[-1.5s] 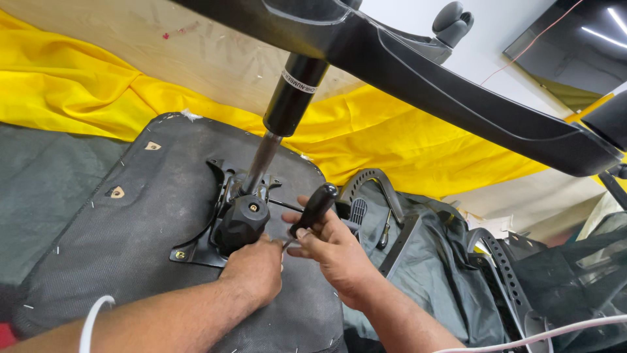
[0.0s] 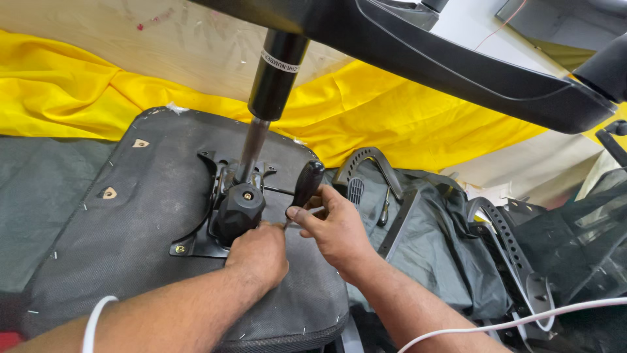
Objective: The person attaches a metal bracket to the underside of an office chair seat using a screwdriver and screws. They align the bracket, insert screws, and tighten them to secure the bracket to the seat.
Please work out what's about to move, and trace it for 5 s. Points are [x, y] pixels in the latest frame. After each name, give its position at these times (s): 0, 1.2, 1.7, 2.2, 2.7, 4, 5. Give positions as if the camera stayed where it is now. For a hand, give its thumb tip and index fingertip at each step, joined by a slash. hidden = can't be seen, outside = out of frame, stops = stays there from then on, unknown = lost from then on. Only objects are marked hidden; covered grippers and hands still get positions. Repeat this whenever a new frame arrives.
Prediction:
black-handled screwdriver: [301, 196] [315, 197] [319, 204] [321, 207] [324, 208] [321, 211] [326, 209]
right hand: [292, 213]/[297, 203] [304, 203]/[306, 189] [312, 217]/[308, 196] [305, 215]/[313, 202] [313, 219]/[322, 188] [307, 223]/[312, 198] [308, 220]/[317, 208]

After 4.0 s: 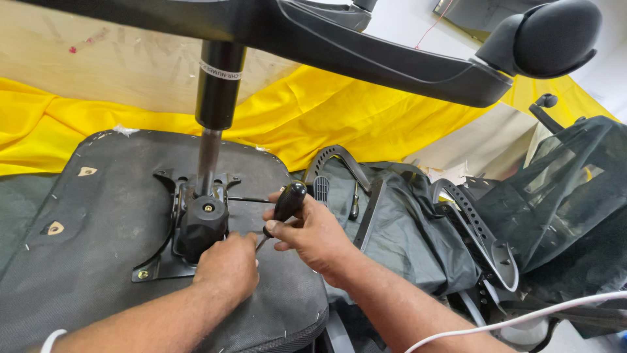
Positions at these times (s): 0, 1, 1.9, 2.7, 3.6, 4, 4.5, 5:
black-handled screwdriver: [280, 214] [286, 211] [294, 211] [291, 208] [291, 209] [289, 210] stops
right hand: [267, 228]/[270, 202] [268, 225]/[277, 211] [275, 225]/[296, 220] [276, 219]/[285, 189] [279, 223]/[292, 214] [275, 223]/[291, 215] [274, 223]/[284, 182] [275, 223]/[282, 211]

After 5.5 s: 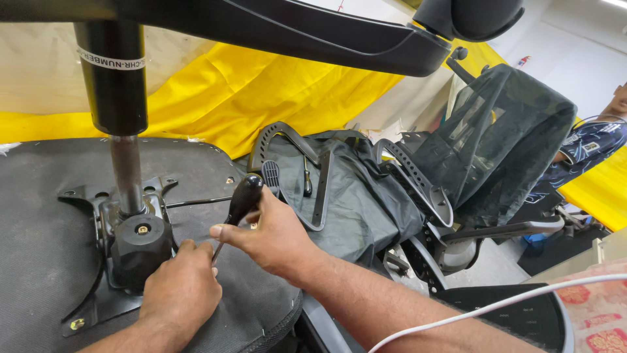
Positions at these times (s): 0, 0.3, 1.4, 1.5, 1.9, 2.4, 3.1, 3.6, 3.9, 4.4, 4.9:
right hand: [217, 230]/[234, 203] [212, 231]/[235, 208] [223, 228]/[226, 203] [224, 231]/[225, 199] [221, 231]/[224, 213] [218, 228]/[225, 193] [224, 229]/[226, 196] [222, 226]/[228, 206] [217, 223]/[223, 210] [221, 224]/[232, 216] [222, 219]/[235, 211]

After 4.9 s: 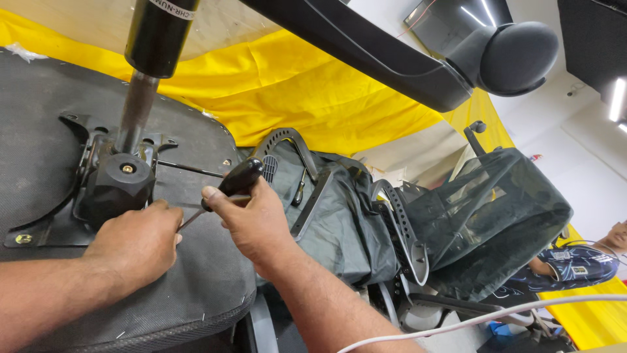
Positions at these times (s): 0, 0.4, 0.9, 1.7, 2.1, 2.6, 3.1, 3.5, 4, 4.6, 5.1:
black-handled screwdriver: [225, 189] [221, 191] [218, 185] [218, 191] [227, 198] [216, 190] [213, 188] [217, 192] [216, 189] [208, 182] [201, 186]
left hand: [177, 240]/[172, 234] [179, 240]/[174, 234] [181, 240]/[170, 237] [182, 243]/[172, 235] [183, 245]/[182, 235] [183, 243]/[171, 239] stops
right hand: [206, 194]/[222, 192] [201, 200]/[221, 181] [212, 194]/[221, 181] [206, 199]/[215, 170] [212, 205]/[220, 191] [206, 199]/[213, 180] [206, 200]/[209, 177] [211, 204]/[213, 173] [212, 200]/[212, 168] [201, 199]/[204, 175] [182, 204]/[197, 185]

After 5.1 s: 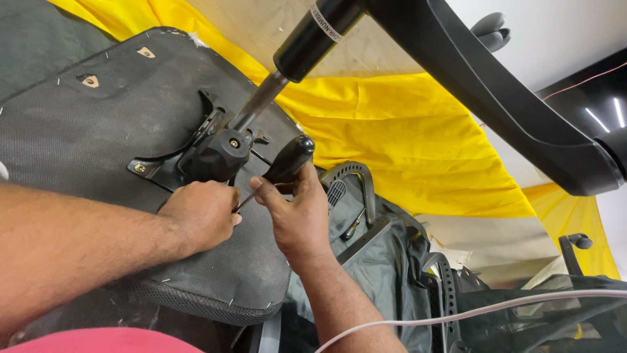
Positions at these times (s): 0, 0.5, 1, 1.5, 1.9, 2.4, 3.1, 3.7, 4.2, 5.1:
black-handled screwdriver: [275, 174] [272, 175] [277, 180] [265, 179] [266, 172] [262, 167] [268, 165] [267, 167] [269, 170] [278, 166]
left hand: [237, 221]/[229, 214] [234, 222]/[230, 211] [229, 221]/[224, 214] [227, 223]/[227, 213] [225, 219]/[226, 209] [223, 212]/[229, 206] [231, 220]/[224, 205] [225, 219]/[223, 208] stops
right hand: [255, 183]/[272, 172] [251, 183]/[271, 173] [251, 188]/[265, 178] [242, 187]/[258, 177] [249, 188]/[255, 170] [248, 176]/[256, 164] [246, 171]/[274, 159] [271, 153]/[284, 127] [270, 172]/[293, 122] [272, 167]/[316, 124]

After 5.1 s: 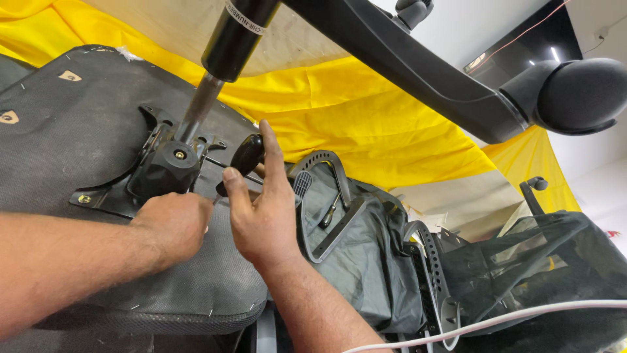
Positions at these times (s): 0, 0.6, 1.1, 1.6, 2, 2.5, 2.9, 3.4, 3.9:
right hand: [230, 173]/[265, 125] [234, 182]/[269, 128] [243, 172]/[266, 131] [241, 169]/[263, 131] [228, 162]/[266, 140] [242, 167]/[263, 133] [236, 164]/[256, 121] [233, 165]/[262, 135] [235, 170]/[264, 152]

